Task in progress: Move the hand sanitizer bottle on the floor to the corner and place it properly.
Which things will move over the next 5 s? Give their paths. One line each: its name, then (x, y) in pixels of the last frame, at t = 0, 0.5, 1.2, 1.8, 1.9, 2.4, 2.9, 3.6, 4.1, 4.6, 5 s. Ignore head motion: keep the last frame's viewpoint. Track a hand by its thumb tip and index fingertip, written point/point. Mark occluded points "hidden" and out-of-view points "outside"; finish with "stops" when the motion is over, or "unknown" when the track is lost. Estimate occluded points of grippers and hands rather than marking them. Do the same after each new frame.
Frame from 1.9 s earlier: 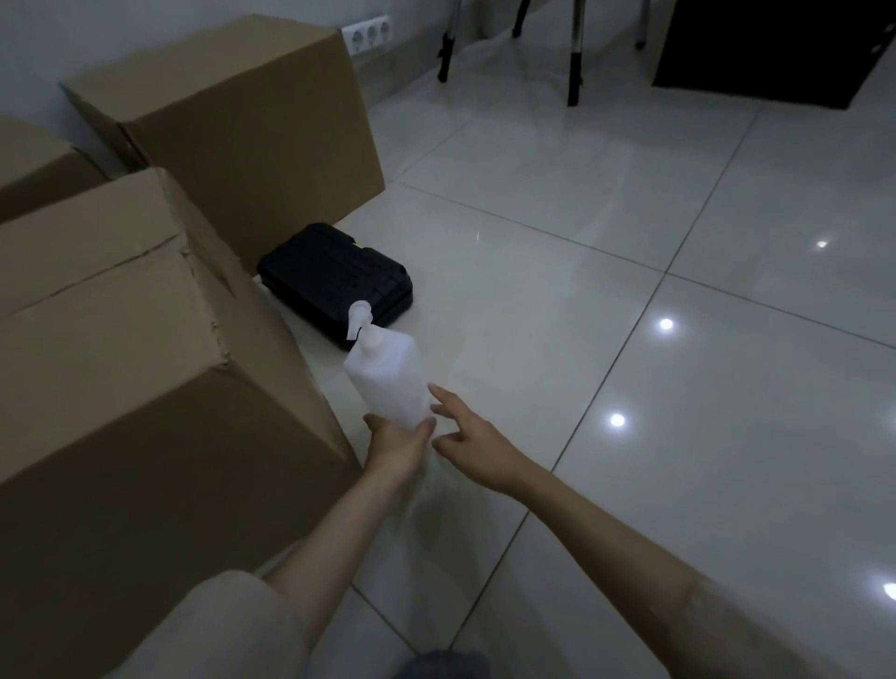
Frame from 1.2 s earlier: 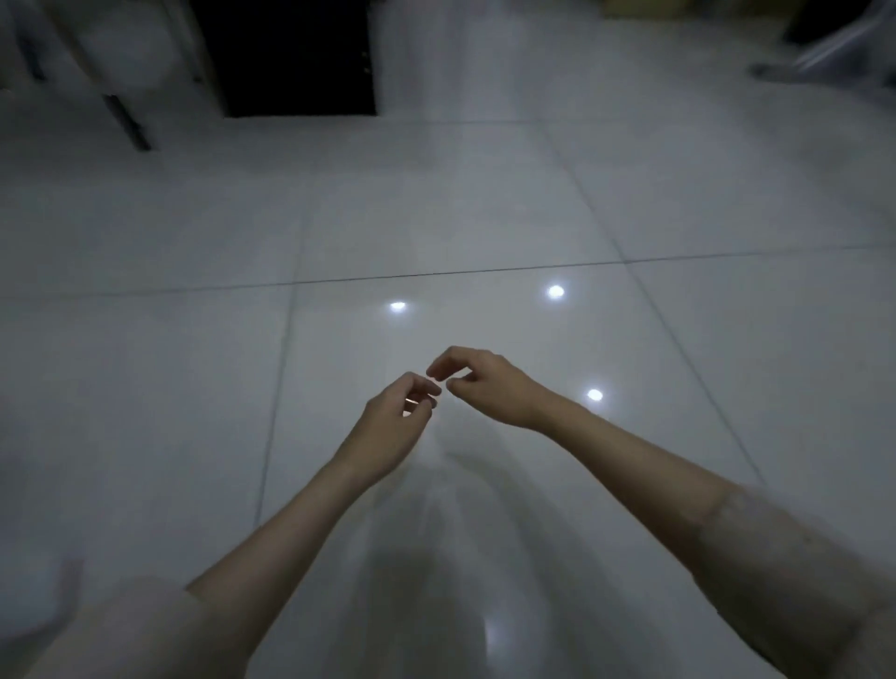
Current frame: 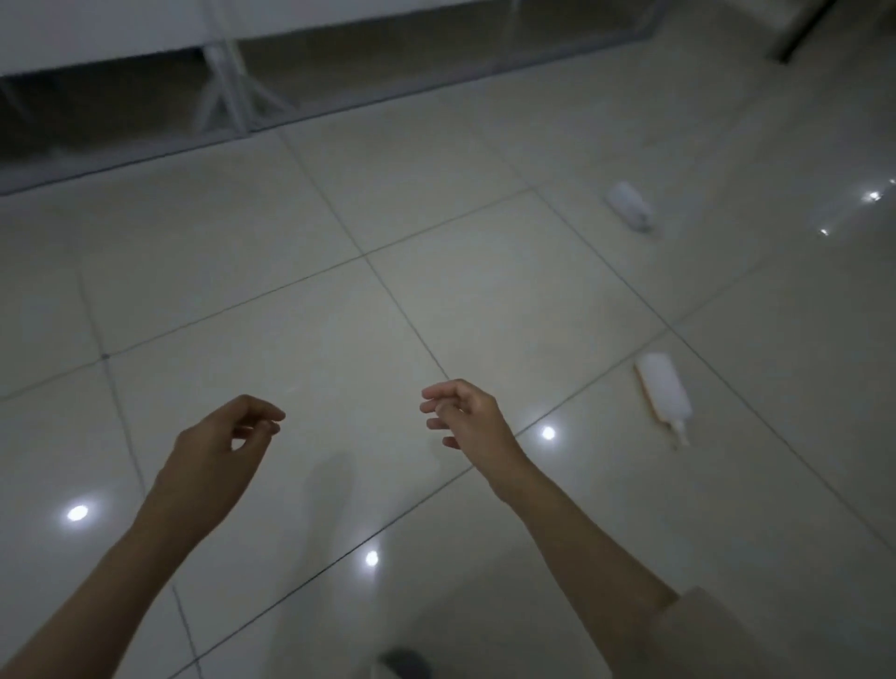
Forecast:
pump sanitizer bottle with orange residue: (664, 391) (664, 391) (664, 391) (672, 385) (666, 345) (679, 157) (639, 158) (656, 130) outside outside hidden
white pump sanitizer bottle with grey collar: (631, 206) (631, 206) (631, 206) (631, 206) (631, 206) (631, 206) (637, 208) (658, 206) outside outside hidden
left hand: (276, 415)/(296, 413) (569, 238)/(584, 243) (687, 243)/(697, 248) (632, 269)/(640, 272) (634, 260)/(640, 264) (715, 128)/(693, 147) (663, 144)/(632, 146) (680, 120)/(653, 115) outside outside unknown
right hand: (454, 408)/(433, 399) (727, 357)/(721, 347) (715, 343)/(695, 359) (674, 352)/(661, 388) (670, 321)/(670, 360) (680, 154)/(681, 171) (664, 192)/(675, 192) (695, 185)/(697, 175) outside outside unknown

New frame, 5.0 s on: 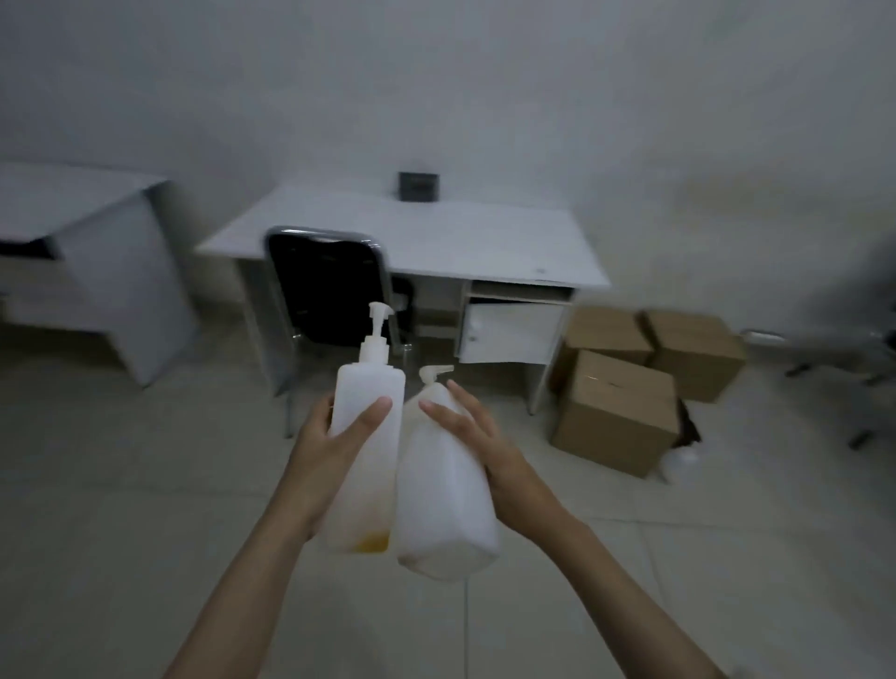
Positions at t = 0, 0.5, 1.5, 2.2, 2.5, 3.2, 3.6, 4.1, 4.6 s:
pump sanitizer bottle with orange residue: (363, 455) (702, 405) outside outside (870, 282) (793, 273) (726, 342) (692, 379) (697, 380)
white pump sanitizer bottle with grey collar: (444, 479) (765, 445) outside outside outside (808, 283) (738, 343) (701, 389) (710, 386)
left hand: (402, 398)/(382, 385) (747, 362)/(697, 356) outside outside (884, 254)/(868, 252) (795, 255)/(794, 256) (726, 329)/(728, 335) (694, 365)/(693, 368) (704, 372)/(700, 370)
right hand: (448, 466)/(434, 415) (795, 430)/(790, 398) outside outside (885, 255)/(879, 256) (812, 268)/(806, 267) (744, 337)/(741, 337) (703, 382)/(700, 383) (707, 383)/(704, 382)

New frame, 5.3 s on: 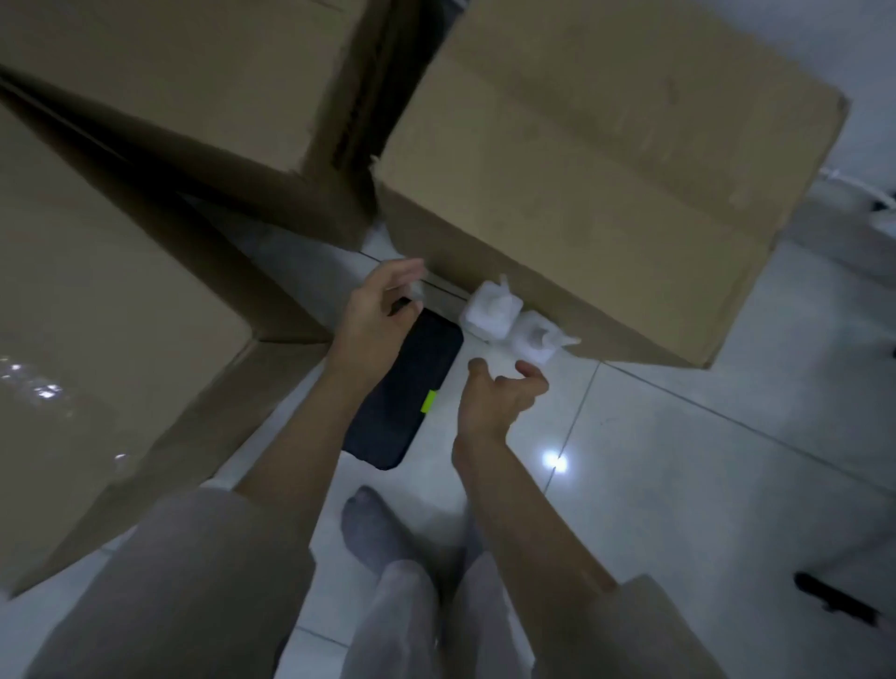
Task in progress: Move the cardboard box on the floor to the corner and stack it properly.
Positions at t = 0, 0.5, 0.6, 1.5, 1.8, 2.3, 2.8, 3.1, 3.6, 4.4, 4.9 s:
large cardboard box with clear tape: (119, 336) (119, 336) (130, 323) (160, 310) (99, 246) (202, 27) outside outside outside outside outside
left hand: (416, 306)/(423, 267) (41, 362)/outside outside outside unknown
right hand: (472, 364)/(509, 363) (204, 295)/(226, 268) (160, 316)/(190, 277) (70, 279)/(112, 260) unknown

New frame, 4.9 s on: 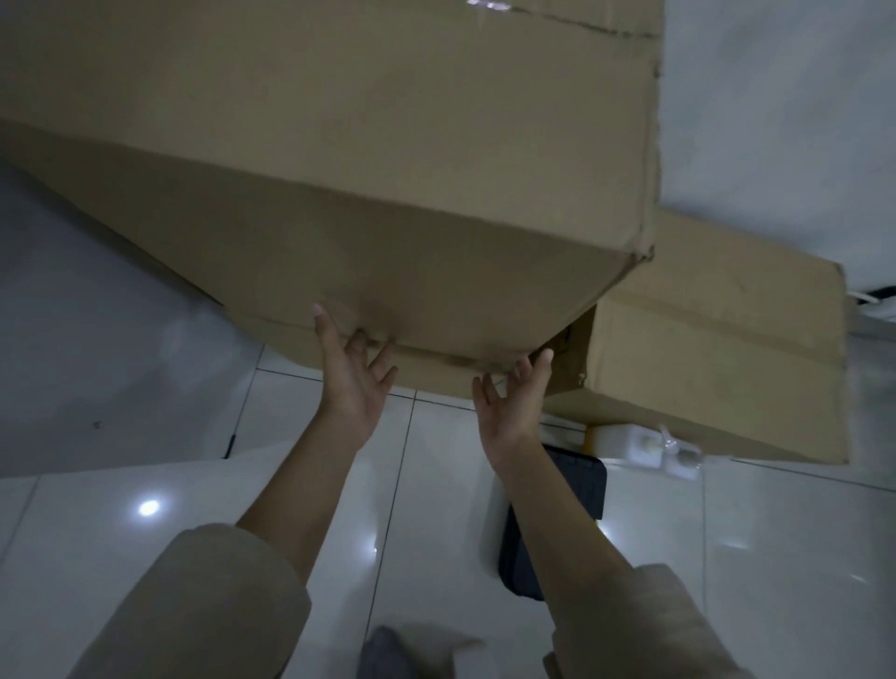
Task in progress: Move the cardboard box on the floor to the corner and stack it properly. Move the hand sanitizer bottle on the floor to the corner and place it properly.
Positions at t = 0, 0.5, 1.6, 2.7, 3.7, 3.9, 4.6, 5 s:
large cardboard box with clear tape: (364, 154) (361, 285) stops
cardboard box with brown tape: (714, 343) (714, 343) (689, 309) outside outside outside outside outside
left hand: (322, 309)/(366, 324) (631, 365)/(614, 362) (693, 332)/(629, 296) unknown
right hand: (548, 352)/(517, 350) (722, 381)/(674, 374) (881, 380)/outside unknown

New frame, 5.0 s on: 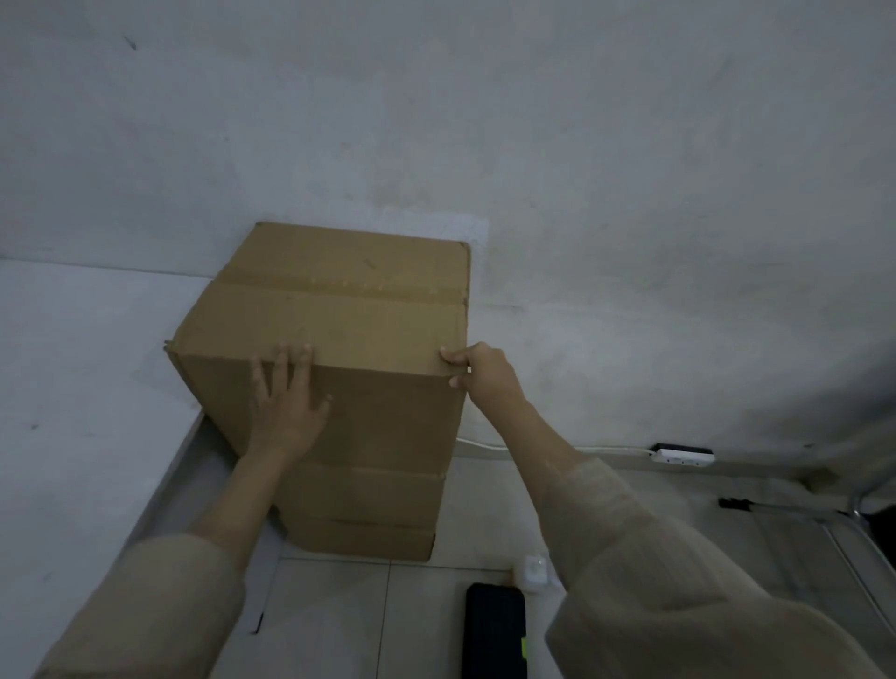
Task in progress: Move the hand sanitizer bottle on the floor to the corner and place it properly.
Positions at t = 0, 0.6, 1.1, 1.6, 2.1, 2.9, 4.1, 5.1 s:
white pump sanitizer bottle: hidden outside outside outside outside (491, 539) (449, 467) (462, 482)
cardboard box with brown tape: (329, 336) (292, 369) (292, 369) (292, 369) (292, 369) (292, 369) hidden hidden
left hand: (331, 398)/(305, 346) (451, 588)/(451, 562) outside outside outside (511, 550)/(480, 531) (453, 487)/(441, 482) (517, 544)/(521, 533)
right hand: (449, 370)/(444, 354) (593, 581)/(576, 557) outside outside outside (506, 535)/(505, 517) (453, 480)/(457, 473) (529, 533)/(520, 526)

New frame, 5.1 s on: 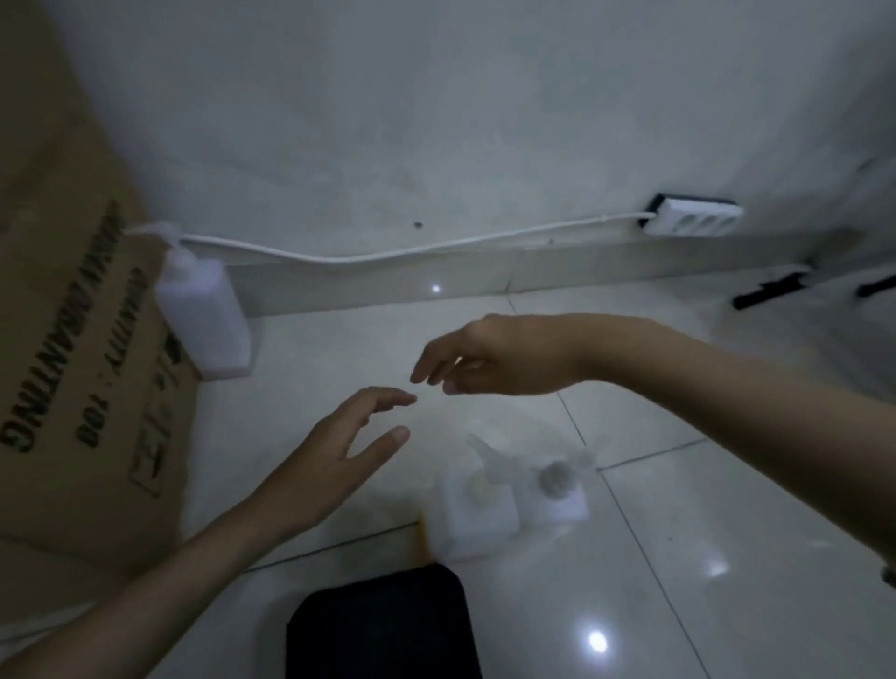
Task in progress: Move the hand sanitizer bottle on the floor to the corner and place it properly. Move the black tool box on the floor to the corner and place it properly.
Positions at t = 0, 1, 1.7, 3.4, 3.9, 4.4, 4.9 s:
pump sanitizer bottle with orange residue: (469, 514) (357, 431) (330, 434) (207, 311) stops
white pump sanitizer bottle with grey collar: (549, 493) (524, 491) (443, 469) (183, 378) (184, 388) (191, 398) (191, 398)
black tool box with green latch: (382, 630) (382, 630) (382, 630) (382, 630) (382, 630) outside outside
left hand: (410, 427)/(420, 398) (381, 444)/(342, 385) (351, 447)/(302, 382) (209, 405)/(154, 385) (224, 446)/(209, 417) (320, 579)/(322, 560) (360, 554)/(348, 540)
right hand: (441, 381)/(411, 377) (507, 375)/(520, 466) (472, 395)/(428, 416) (226, 416)/(239, 350) (279, 446)/(259, 420) (434, 572)/(431, 566) (408, 563)/(419, 544)

